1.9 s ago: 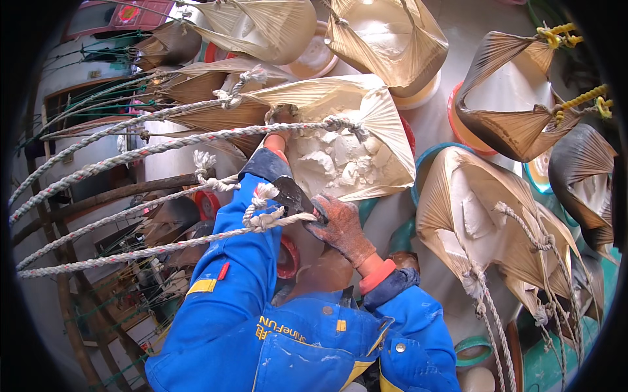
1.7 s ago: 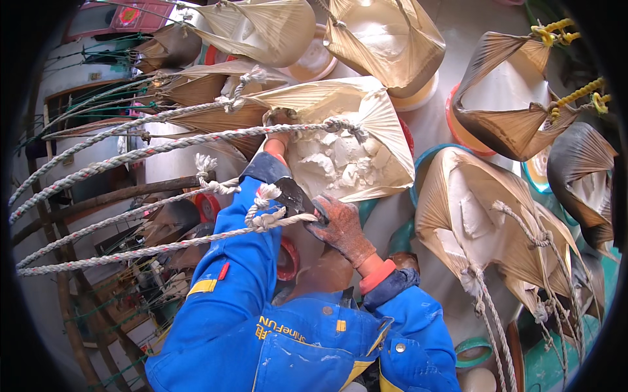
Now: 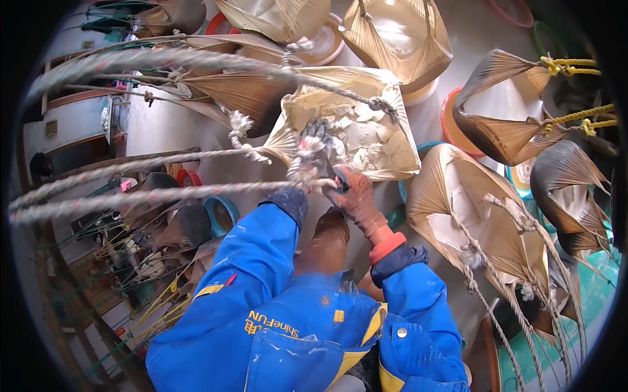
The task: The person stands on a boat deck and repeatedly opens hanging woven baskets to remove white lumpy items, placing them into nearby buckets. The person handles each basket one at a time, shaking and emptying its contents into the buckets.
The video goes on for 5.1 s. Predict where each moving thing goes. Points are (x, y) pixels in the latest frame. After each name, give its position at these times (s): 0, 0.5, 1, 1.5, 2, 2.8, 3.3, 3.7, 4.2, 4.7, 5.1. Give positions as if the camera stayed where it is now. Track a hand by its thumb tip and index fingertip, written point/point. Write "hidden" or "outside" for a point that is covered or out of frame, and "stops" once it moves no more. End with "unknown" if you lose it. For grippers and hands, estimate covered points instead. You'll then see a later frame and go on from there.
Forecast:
cream cloth sling bag of white lumps: (348, 125) (337, 131) (331, 143) (300, 160) (321, 147) (330, 144) (348, 150) (347, 152) (343, 149) (337, 136) (337, 127)
tan cloth sling bag of smooth white paste: (461, 211) (461, 211) (461, 211) (461, 211) (461, 211) (458, 215) (458, 204) (458, 203) (459, 196) stops
dark metal scraper knife: (329, 174) (345, 157) (388, 195) (414, 281) (450, 300) (477, 268) (476, 221) (468, 230) (472, 224) (473, 232) (462, 242)
left hand: (332, 163)/(327, 137) (350, 146)/(341, 120) (354, 175)/(363, 158) (310, 178)/(311, 162) (329, 155)/(332, 156) (337, 158)/(340, 159) (330, 161)/(331, 160) (329, 164)/(330, 162) (325, 165)/(325, 158) (335, 157)/(332, 152) (340, 147)/(333, 137)
right hand: (325, 193)/(333, 175) (341, 183)/(350, 181) (376, 204)/(384, 192) (414, 279)/(411, 269) (458, 295)/(459, 289) (464, 261)/(464, 254) (454, 244)/(453, 244) (456, 243)/(454, 239) (452, 242)/(457, 237) (453, 242)/(455, 240) (455, 235)/(459, 231)

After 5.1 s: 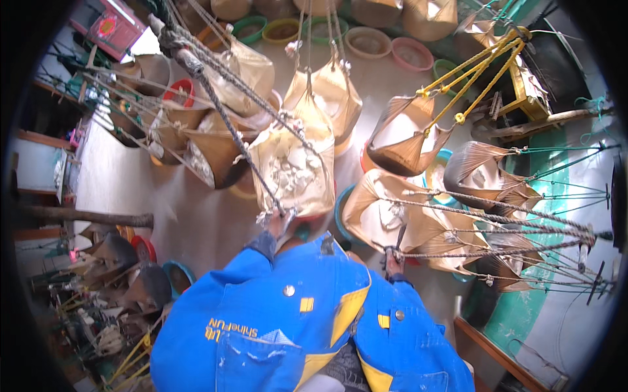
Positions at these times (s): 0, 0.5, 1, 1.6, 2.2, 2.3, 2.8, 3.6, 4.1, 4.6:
cream cloth sling bag of white lumps: (292, 167) (306, 167) (312, 174) (319, 184) (328, 185) (328, 185) (331, 185) (415, 203) stops
dark metal scraper knife: (399, 240) (398, 215) (385, 225) (376, 227) hidden hidden hidden (379, 217) (381, 220) (392, 220)
left hand: (292, 186)/(285, 181) (291, 189)/(283, 186) (286, 186)/(279, 184) (285, 178)/(280, 178) (285, 172)/(279, 174) (284, 173)/(278, 176) (282, 182)/(278, 185) (391, 210)/(395, 211) (389, 215)/(395, 211) (374, 224)/(380, 208)
right hand: (392, 236)/(395, 234) (388, 231)/(386, 232) (394, 224)/(391, 224) (383, 220)/(379, 221) (370, 228)/(370, 228) (372, 227)/(371, 227) (375, 221)/(375, 222) (374, 226)/(379, 228) (375, 229)/(381, 230) (382, 229)/(381, 228)

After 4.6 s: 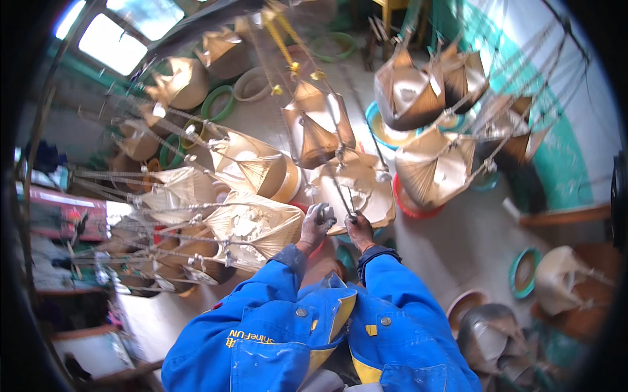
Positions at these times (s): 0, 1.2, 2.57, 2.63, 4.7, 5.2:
cream cloth sling bag of white lumps: (253, 230) (253, 230) (259, 225) (257, 223) (266, 225) (268, 229)
dark metal scraper knife: (351, 204) (379, 207) (385, 202) (385, 204) (377, 191) (385, 210)
left hand: (334, 222)/(326, 205) (309, 127)/(301, 117) (264, 232)/(263, 232) (262, 230)/(262, 230) (260, 251)/(261, 251) (255, 258)/(258, 252)
right hand: (348, 219)/(350, 218) (373, 224)/(373, 228) (379, 209)/(382, 207) (379, 211)/(380, 209) (377, 213)/(377, 215) (375, 215)/(378, 213)

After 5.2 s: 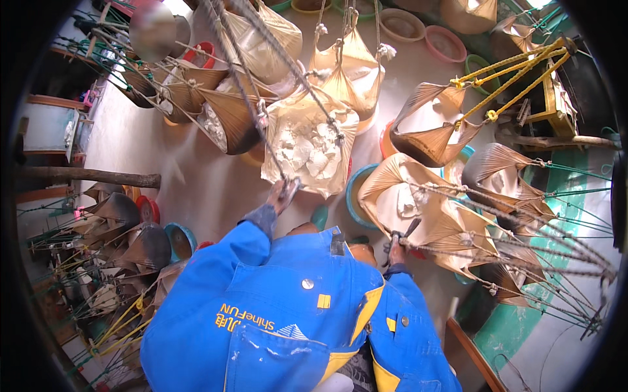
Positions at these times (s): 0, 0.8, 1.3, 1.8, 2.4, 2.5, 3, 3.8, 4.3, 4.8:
cream cloth sling bag of white lumps: (309, 142) (313, 145) (314, 142) (312, 138) (311, 142) (309, 145) (315, 145) (319, 148) (329, 154) (312, 144)
tan cloth sling bag of smooth white paste: (404, 198) (399, 193) (400, 193) (401, 194) (401, 197) (400, 197) (402, 197) (388, 192) stops
dark metal scraper knife: (410, 229) (413, 207) (405, 225) (416, 211) (415, 214) (413, 217) (410, 212) (366, 207) (329, 176) (342, 157)
left hand: (285, 162)/(291, 159) (292, 178)/(292, 171) (296, 173)/(299, 170) (299, 167)/(299, 167) (283, 176)/(287, 174) (284, 174)/(287, 170) (300, 167)/(296, 164) (315, 182)/(313, 182) (277, 174)/(277, 175) (300, 159)/(301, 151)
right hand: (401, 225)/(402, 225) (400, 222)/(397, 223) (394, 221)/(395, 223) (403, 219)/(398, 226) (400, 226)/(398, 230) (400, 223)/(397, 229) (395, 222)/(394, 227) (365, 226)/(362, 222) (326, 195)/(325, 195) (341, 172)/(340, 175)

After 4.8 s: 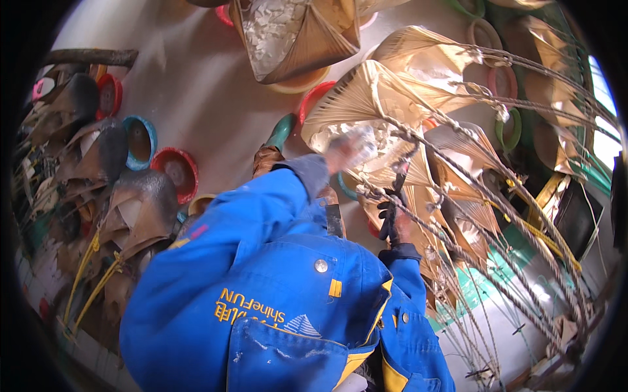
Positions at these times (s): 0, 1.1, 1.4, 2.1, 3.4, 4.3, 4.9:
dark metal scraper knife: (400, 178) (342, 174) (338, 179) (343, 175) (373, 175) (359, 180) (335, 167)
left hand: (360, 153)/(365, 144) (291, 177)/(301, 165) (285, 180)/(297, 168) (288, 180)/(298, 166) (346, 200)/(356, 195) (352, 213)/(359, 205) (348, 209)/(356, 196)
right hand: (395, 196)/(387, 190) (353, 179)/(349, 175) (355, 182)/(351, 177) (346, 170)/(344, 167) (375, 191)/(365, 172) (362, 185)/(355, 180) (351, 174)/(350, 173)

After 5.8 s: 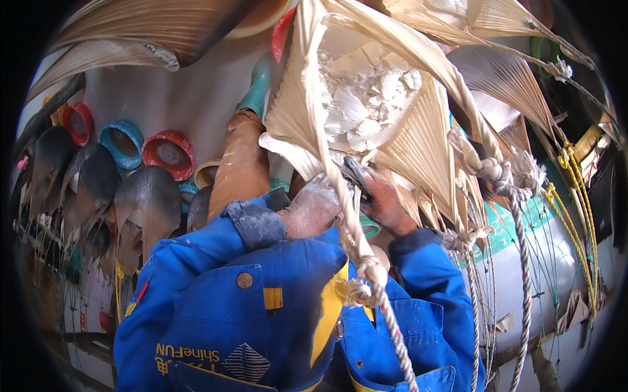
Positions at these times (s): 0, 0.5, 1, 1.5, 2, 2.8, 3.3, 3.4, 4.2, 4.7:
dark metal scraper knife: (351, 174) (352, 193) (345, 187) (364, 173) (365, 167) (377, 210) (369, 183) (373, 176) (375, 173) (379, 194)
left hand: (338, 210)/(346, 196) (343, 227)/(357, 211) (339, 231)/(353, 215) (344, 231)/(357, 210) (349, 227)/(359, 211) (350, 242)/(365, 229) (351, 241)/(367, 230) (353, 241)/(369, 230) (350, 239)/(365, 230) (351, 236)/(360, 224)
right hand: (360, 195)/(353, 168) (372, 211)/(365, 186) (372, 205)/(362, 196) (381, 194)/(376, 179) (379, 186)/(380, 182) (386, 230)/(380, 212) (383, 208)/(382, 202) (386, 205)/(385, 200) (387, 195)/(386, 193) (391, 218)/(387, 195)

